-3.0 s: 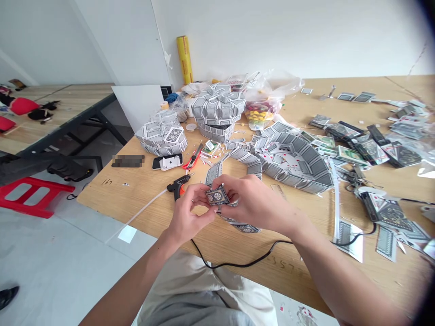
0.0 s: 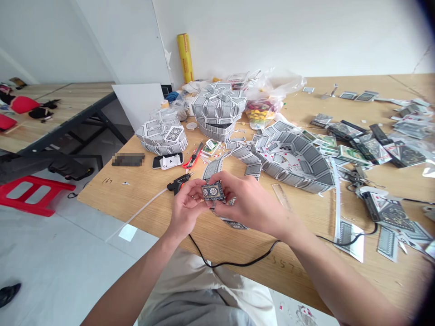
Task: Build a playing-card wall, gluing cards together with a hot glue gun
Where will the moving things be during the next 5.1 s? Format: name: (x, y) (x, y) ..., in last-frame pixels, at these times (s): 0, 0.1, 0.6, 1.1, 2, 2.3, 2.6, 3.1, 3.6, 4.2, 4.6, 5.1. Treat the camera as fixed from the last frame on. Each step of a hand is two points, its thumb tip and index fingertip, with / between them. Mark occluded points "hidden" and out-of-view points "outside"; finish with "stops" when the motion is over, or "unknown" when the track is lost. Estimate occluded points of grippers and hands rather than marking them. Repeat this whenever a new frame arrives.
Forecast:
black hot glue gun: (177, 185) (177, 185) (177, 185) (177, 185) (177, 185) (177, 185) (178, 183) (174, 184) (165, 189) (173, 189) (176, 191) (176, 192)
left hand: (214, 202)/(205, 183) (213, 201)/(204, 183) (213, 199)/(202, 182) (215, 199)/(203, 183) (216, 202)/(207, 186) (219, 202)/(208, 186) (183, 193)/(178, 201) (177, 196)/(175, 202) (178, 204)/(180, 194) (184, 198)/(186, 204) (187, 200)/(188, 209) (187, 200)/(185, 212)
right hand: (219, 204)/(209, 187) (219, 203)/(208, 186) (220, 201)/(206, 182) (223, 199)/(205, 178) (219, 201)/(210, 187) (221, 201)/(209, 190) (228, 199)/(212, 185) (229, 200)/(215, 189) stops

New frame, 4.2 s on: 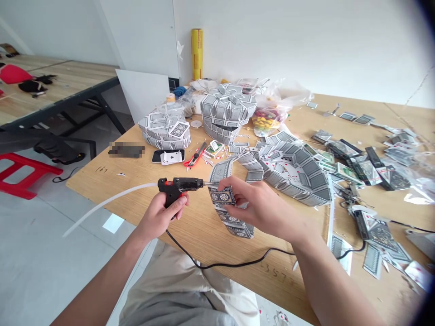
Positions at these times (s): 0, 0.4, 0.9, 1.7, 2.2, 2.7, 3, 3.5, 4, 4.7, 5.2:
black hot glue gun: (177, 187) (181, 190) (181, 190) (176, 190) (172, 189) (179, 190) (177, 190) (179, 190) (168, 195) (196, 221) (195, 221)
left hand: (186, 197)/(187, 204) (190, 200)/(187, 209) (189, 199)/(184, 212) (184, 199)/(177, 211) (181, 197)/(173, 208) (185, 197)/(184, 205) (182, 196)/(183, 207) (184, 195)/(186, 207) (174, 202)/(178, 206) (197, 224)/(199, 220) (196, 225)/(195, 227)
right hand: (231, 205)/(218, 193) (231, 205)/(219, 193) (230, 205)/(221, 195) (231, 206)/(221, 194) (230, 206)/(220, 194) (230, 205)/(220, 195) (229, 205)/(221, 195) (229, 204)/(221, 194) (229, 203)/(222, 188) (230, 199)/(225, 183) (229, 200)/(224, 183)

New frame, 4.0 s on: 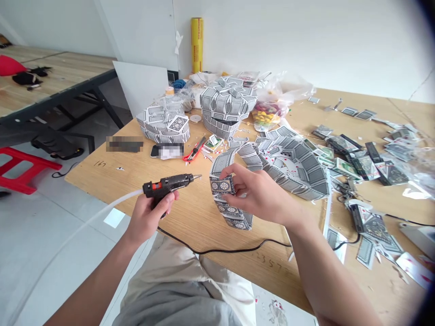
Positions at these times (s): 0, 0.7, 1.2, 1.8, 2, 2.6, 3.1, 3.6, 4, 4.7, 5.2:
black hot glue gun: (167, 187) (193, 212) (192, 213) (189, 213) (190, 212) (187, 199) (186, 195) (182, 195) (179, 195) (168, 185) (170, 182)
left hand: (173, 194)/(177, 199) (195, 216)/(197, 213) (194, 217)/(193, 219) (190, 217)/(191, 215) (193, 216)/(194, 214) (191, 207)/(190, 210) (189, 202)/(189, 209) (185, 202)/(186, 211) (183, 202)/(183, 211) (172, 185)/(174, 198) (174, 188)/(177, 192)
right hand: (228, 196)/(220, 182) (228, 192)/(224, 176) (227, 193)/(223, 177) (226, 194)/(221, 177) (225, 194)/(221, 178) (224, 196)/(220, 180) (224, 195)/(220, 181) (223, 196)/(220, 182) (224, 197)/(220, 183) (216, 201)/(215, 181) (209, 204)/(213, 204)

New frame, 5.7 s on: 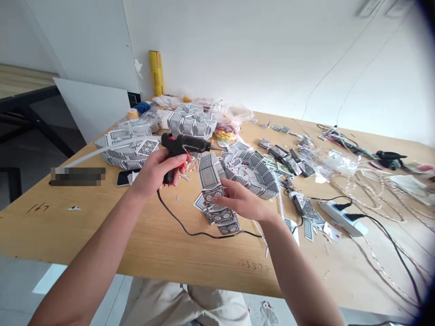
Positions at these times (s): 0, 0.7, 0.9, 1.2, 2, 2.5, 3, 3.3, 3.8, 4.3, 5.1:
ring-shaped wall of playing cards: (217, 195) (229, 180) (231, 181) stops
black hot glue gun: (182, 148) (188, 135) (195, 139) (195, 146) (200, 149) (202, 150) (202, 149) (201, 149) (200, 149) (199, 149) (197, 153)
left hand: (186, 157)/(188, 163) (193, 140)/(193, 151) (197, 144)/(194, 157) (200, 148)/(191, 166) (205, 152)/(197, 169) (207, 153)/(197, 169) (208, 152)/(198, 168) (207, 153)/(197, 168) (207, 153)/(196, 169) (204, 153)/(194, 168) (202, 159)/(184, 175)
right hand: (210, 200)/(208, 197) (223, 167)/(218, 178) (232, 157)/(218, 178) (237, 154)/(214, 176) (236, 156)/(210, 176) (235, 157)/(208, 176) (233, 158)/(207, 176) stops

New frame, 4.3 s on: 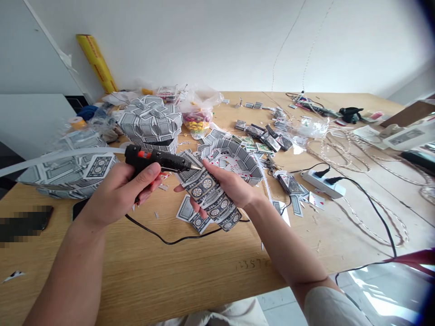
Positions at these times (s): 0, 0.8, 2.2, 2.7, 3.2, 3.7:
left hand: (159, 167)/(155, 187) (157, 176)/(142, 200) (160, 173)/(154, 194) (158, 176)/(151, 198) (157, 177)/(147, 200) unknown
right hand: (201, 158)/(175, 191) (200, 162)/(177, 193) (198, 172)/(173, 194) (202, 171)/(176, 194) (202, 171)/(177, 195) (201, 164)/(185, 185)

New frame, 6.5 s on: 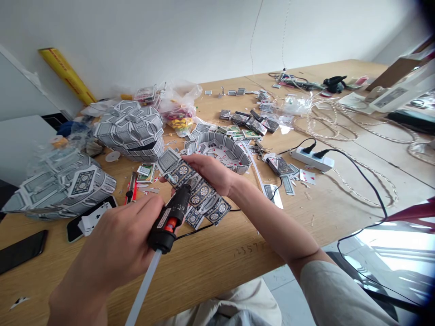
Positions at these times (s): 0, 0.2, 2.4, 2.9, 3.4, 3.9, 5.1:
ring-shaped wall of playing cards: (193, 187) (193, 187) (183, 202) (183, 207) (186, 214) (186, 216) (187, 221)
black hot glue gun: hidden (170, 221) (37, 282) (84, 285) (92, 280) (98, 258) (94, 268)
right hand: (177, 163)/(156, 172) (177, 163)/(156, 174) (156, 195)/(157, 221) (154, 248)/(174, 254) (192, 259)/(186, 248) (227, 215)/(227, 216) (221, 211)/(209, 213)

